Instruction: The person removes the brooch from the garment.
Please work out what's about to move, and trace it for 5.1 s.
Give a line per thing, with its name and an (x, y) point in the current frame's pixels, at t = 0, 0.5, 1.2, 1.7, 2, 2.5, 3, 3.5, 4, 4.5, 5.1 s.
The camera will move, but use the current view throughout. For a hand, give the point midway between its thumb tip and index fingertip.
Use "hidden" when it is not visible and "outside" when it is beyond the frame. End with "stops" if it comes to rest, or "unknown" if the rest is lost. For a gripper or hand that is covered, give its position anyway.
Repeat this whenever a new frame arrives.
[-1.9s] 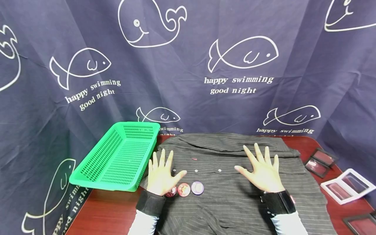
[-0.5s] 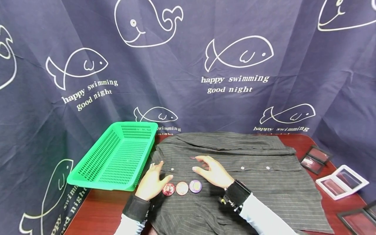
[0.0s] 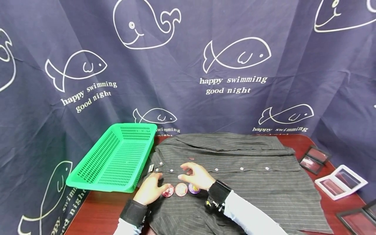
left hand: (169, 182) (171, 189) (169, 191) (170, 191) (170, 191) (170, 188) (167, 188) (167, 188) (168, 192) (169, 196) (171, 194)
right hand: (183, 173) (177, 181) (175, 186) (174, 190) (175, 190) (175, 188) (174, 188) (173, 191) (174, 193) stops

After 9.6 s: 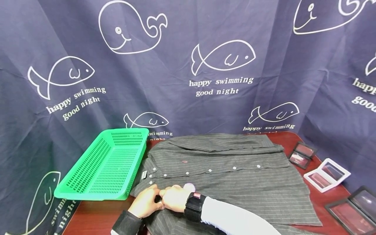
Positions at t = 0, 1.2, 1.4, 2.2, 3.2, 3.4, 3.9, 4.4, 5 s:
red round pin badge: hidden (162, 203) (161, 203) (161, 201) (161, 196) stops
left hand: (166, 205) (167, 201) (166, 202) (166, 200) (160, 200) (160, 199) (160, 198) (161, 196) (164, 198)
right hand: (169, 206) (172, 204) (171, 204) (172, 202) (170, 197) stops

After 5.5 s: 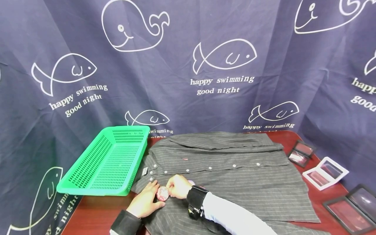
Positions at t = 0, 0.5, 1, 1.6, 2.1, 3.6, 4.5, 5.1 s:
red round pin badge: (163, 193) (164, 194) (167, 190) (188, 168) (212, 157) (216, 155) (212, 157) (207, 160)
left hand: (165, 197) (164, 197) (165, 196) (165, 196) (165, 196) (188, 171) (203, 164) (204, 164)
right hand: (173, 192) (174, 193) (177, 189) (197, 168) (220, 157) (224, 156) (221, 159) (217, 162)

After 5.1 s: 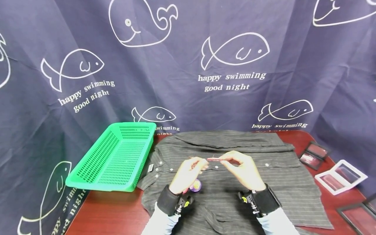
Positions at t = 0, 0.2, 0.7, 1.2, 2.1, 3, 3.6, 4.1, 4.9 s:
red round pin badge: (214, 159) (212, 161) (211, 163) (210, 163) (208, 163) (211, 165) stops
right hand: (224, 162) (223, 163) (221, 165) (220, 166) (220, 164) (221, 157) (215, 165) (214, 167) (213, 168)

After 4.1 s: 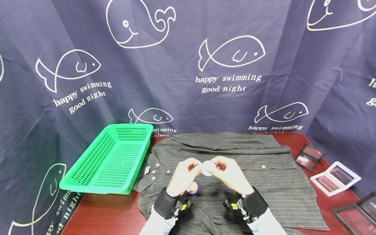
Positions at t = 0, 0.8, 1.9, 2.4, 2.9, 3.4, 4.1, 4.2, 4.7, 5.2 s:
right hand: (211, 169) (210, 169) (210, 169) (210, 168) (210, 167) (210, 167) (218, 163) (218, 165) (215, 168) (215, 172)

